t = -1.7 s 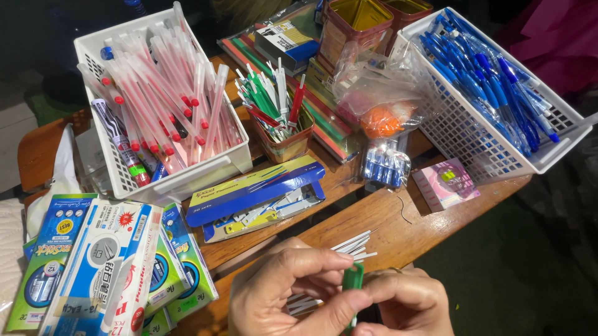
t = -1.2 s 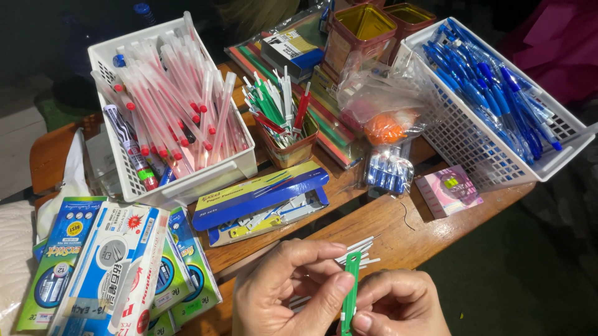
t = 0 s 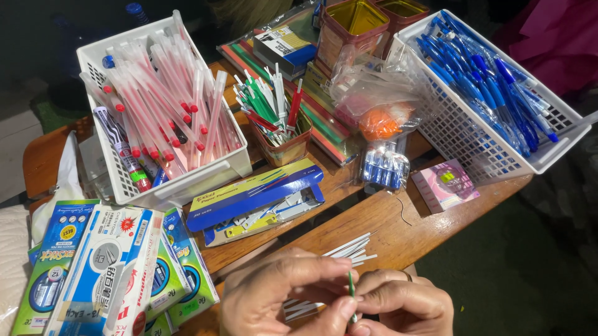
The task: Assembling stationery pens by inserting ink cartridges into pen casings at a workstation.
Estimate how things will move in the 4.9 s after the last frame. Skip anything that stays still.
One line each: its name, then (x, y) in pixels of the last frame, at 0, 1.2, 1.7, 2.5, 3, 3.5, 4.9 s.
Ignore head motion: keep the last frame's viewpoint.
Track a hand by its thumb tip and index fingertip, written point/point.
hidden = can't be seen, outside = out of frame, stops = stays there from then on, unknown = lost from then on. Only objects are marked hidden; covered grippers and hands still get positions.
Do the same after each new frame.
green plastic fastener bar: (352, 291) (385, 310) (385, 310) (342, 263) (319, 243) (292, 223) (306, 247)
left hand: (348, 296)/(341, 263) outside/(361, 330) unknown
right hand: (354, 324)/(356, 302) (386, 329)/(390, 318) (389, 322)/(395, 320) (368, 282)/(370, 277) (326, 281)/(321, 262) (343, 268)/(340, 265) (360, 279)/(362, 271)

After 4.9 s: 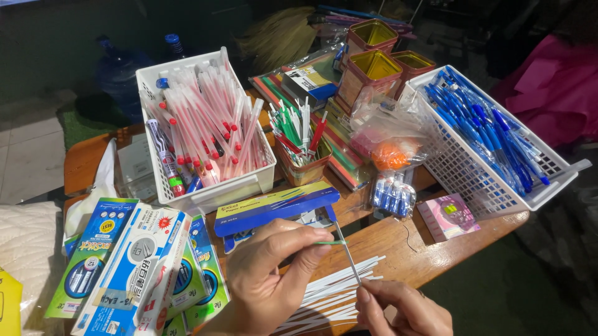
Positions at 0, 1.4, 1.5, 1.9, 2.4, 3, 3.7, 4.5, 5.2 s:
green plastic fastener bar: (327, 244) (353, 261) (352, 260) (354, 263) (360, 271) (351, 258) (352, 260) (351, 270) (353, 267)
thin white plastic strip: (349, 254) (354, 247) (353, 246) (353, 243) (359, 245) (352, 245) (354, 258) (357, 271) (356, 267)
left hand: (327, 245)/(317, 233) (336, 253)/(334, 247) (333, 248)/(333, 242) (337, 253)/(333, 249) (345, 265)/(335, 265) (327, 245)/(326, 237) (328, 249)/(327, 243) (325, 255)/(331, 255) (327, 251)/(331, 252)
right hand: (364, 289)/(366, 281) (372, 275)/(380, 262) (371, 276)/(378, 267) (373, 271)/(380, 260) (378, 276)/(391, 266) (378, 275)/(385, 272) (380, 277)/(385, 271) (382, 280)/(385, 277) (381, 279)/(381, 273)

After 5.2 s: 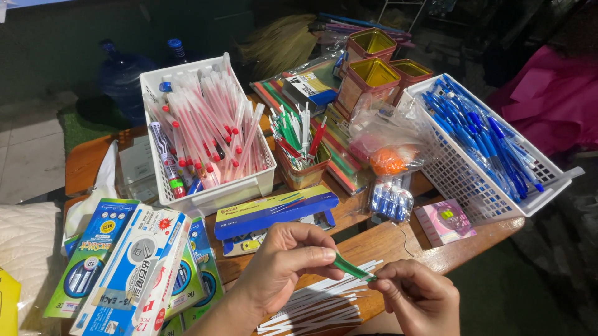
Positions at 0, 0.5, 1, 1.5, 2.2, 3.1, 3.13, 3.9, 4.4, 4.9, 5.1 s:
green plastic fastener bar: (352, 269) (354, 269) (349, 260) (347, 255) (347, 249) (327, 236) (326, 236) (334, 238) stops
thin white plastic strip: (355, 269) (355, 268) (351, 260) (349, 254) (351, 251) (342, 259) (342, 260) hidden hidden hidden hidden
left hand: (327, 252)/(332, 253) (329, 255)/(333, 254) (325, 242)/(329, 246) (321, 239)/(326, 239) (324, 233)/(326, 235) (307, 218)/(314, 204) (307, 219)/(315, 205) (322, 231)/(326, 199) (331, 237)/(330, 217) stops
right hand: (380, 281)/(380, 275) (378, 279)/(378, 276) (376, 278)/(376, 273) (371, 272)/(377, 269) (371, 267)/(376, 252) (352, 265)/(345, 249) (352, 265)/(345, 251) (354, 266)/(348, 269) (348, 268)/(346, 281) (353, 266)/(352, 280) (357, 268)/(352, 281)

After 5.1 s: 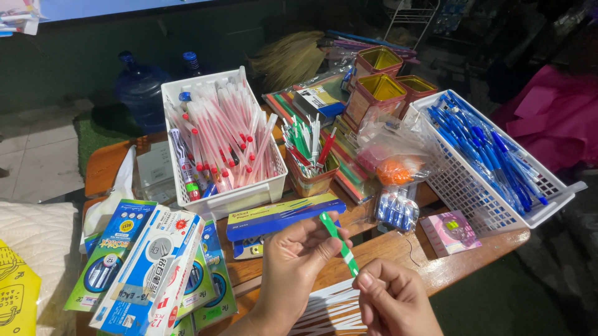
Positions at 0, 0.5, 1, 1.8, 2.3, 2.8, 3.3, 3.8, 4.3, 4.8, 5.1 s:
green plastic fastener bar: (339, 243) (362, 250) (309, 201) (354, 233) (386, 269) (375, 283) (365, 272) (357, 271) (362, 274) (364, 272) (369, 272)
thin white plastic strip: hidden hidden (349, 265) (367, 266) (379, 257) (392, 251) stops
left hand: (339, 241)/(339, 218) (367, 279)/(366, 270) (329, 233)/(325, 208) (347, 259)/(349, 247) (353, 263)/(354, 256) (358, 289)/(367, 270) (354, 272)/(354, 269) (353, 272)/(352, 267) (353, 271)/(350, 272) (353, 274)/(353, 272) (356, 276)/(359, 269)
right hand: (364, 274)/(359, 287) (368, 282)/(364, 297) (370, 288)/(368, 302) (382, 273)/(381, 266) (398, 264)/(392, 254) (380, 297)/(377, 281) (375, 284)/(383, 276) (372, 280)/(383, 279) (370, 289)/(369, 283) (377, 287)/(372, 286) (382, 288)/(376, 287)

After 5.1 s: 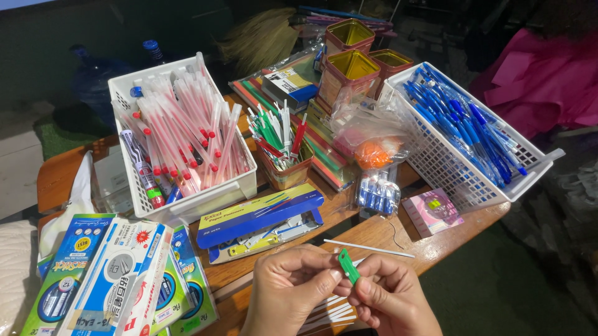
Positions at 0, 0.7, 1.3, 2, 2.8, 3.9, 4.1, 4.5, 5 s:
green plastic fastener bar: (349, 267) (374, 242) (396, 235) (343, 253) stops
left hand: (335, 273)/(338, 265) (319, 248)/(328, 240) (338, 257)/(342, 248) (340, 257)/(339, 255) (337, 261)/(342, 259) (337, 260)/(339, 262) (337, 261)/(340, 261) (341, 260)/(342, 259) (340, 257)/(341, 256)
right hand: (364, 282)/(359, 280) (383, 255)/(381, 251) (403, 249)/(402, 242) (355, 274)/(353, 261) (363, 274)/(361, 265) (358, 272)/(355, 265) (360, 273)/(354, 266) (363, 272)/(355, 266) (358, 277)/(358, 268)

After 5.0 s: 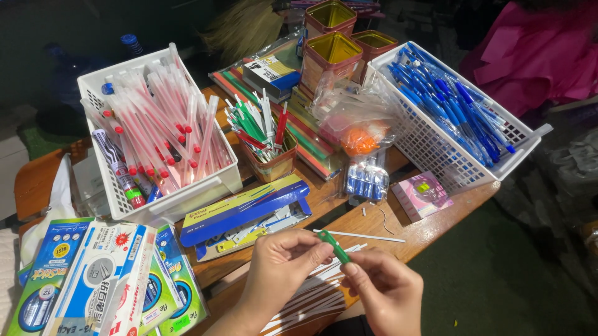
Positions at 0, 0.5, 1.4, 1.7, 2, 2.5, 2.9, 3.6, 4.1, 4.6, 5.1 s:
green plastic fastener bar: (335, 247) (334, 247) (331, 249) (336, 244) (335, 238) (342, 237) (348, 245) (342, 237) (338, 237) (340, 239) (330, 243)
left hand: (327, 249)/(329, 247) (326, 246)/(327, 246) (325, 247)/(327, 236) (329, 244)/(330, 231) (334, 240)/(335, 229) (334, 239)/(339, 233) (346, 245)/(353, 240) (339, 242)/(344, 237) (336, 242)/(337, 228) (340, 244)/(339, 229) (317, 235)/(322, 220)
right hand: (349, 267)/(349, 258) (347, 266)/(343, 258) (345, 268)/(349, 256) (344, 260)/(346, 243) (347, 250)/(349, 240) (352, 240)/(346, 241) (355, 247)/(351, 249) (351, 255)/(348, 253) (348, 251)/(349, 240) (356, 251)/(350, 249) (373, 233)/(374, 226)

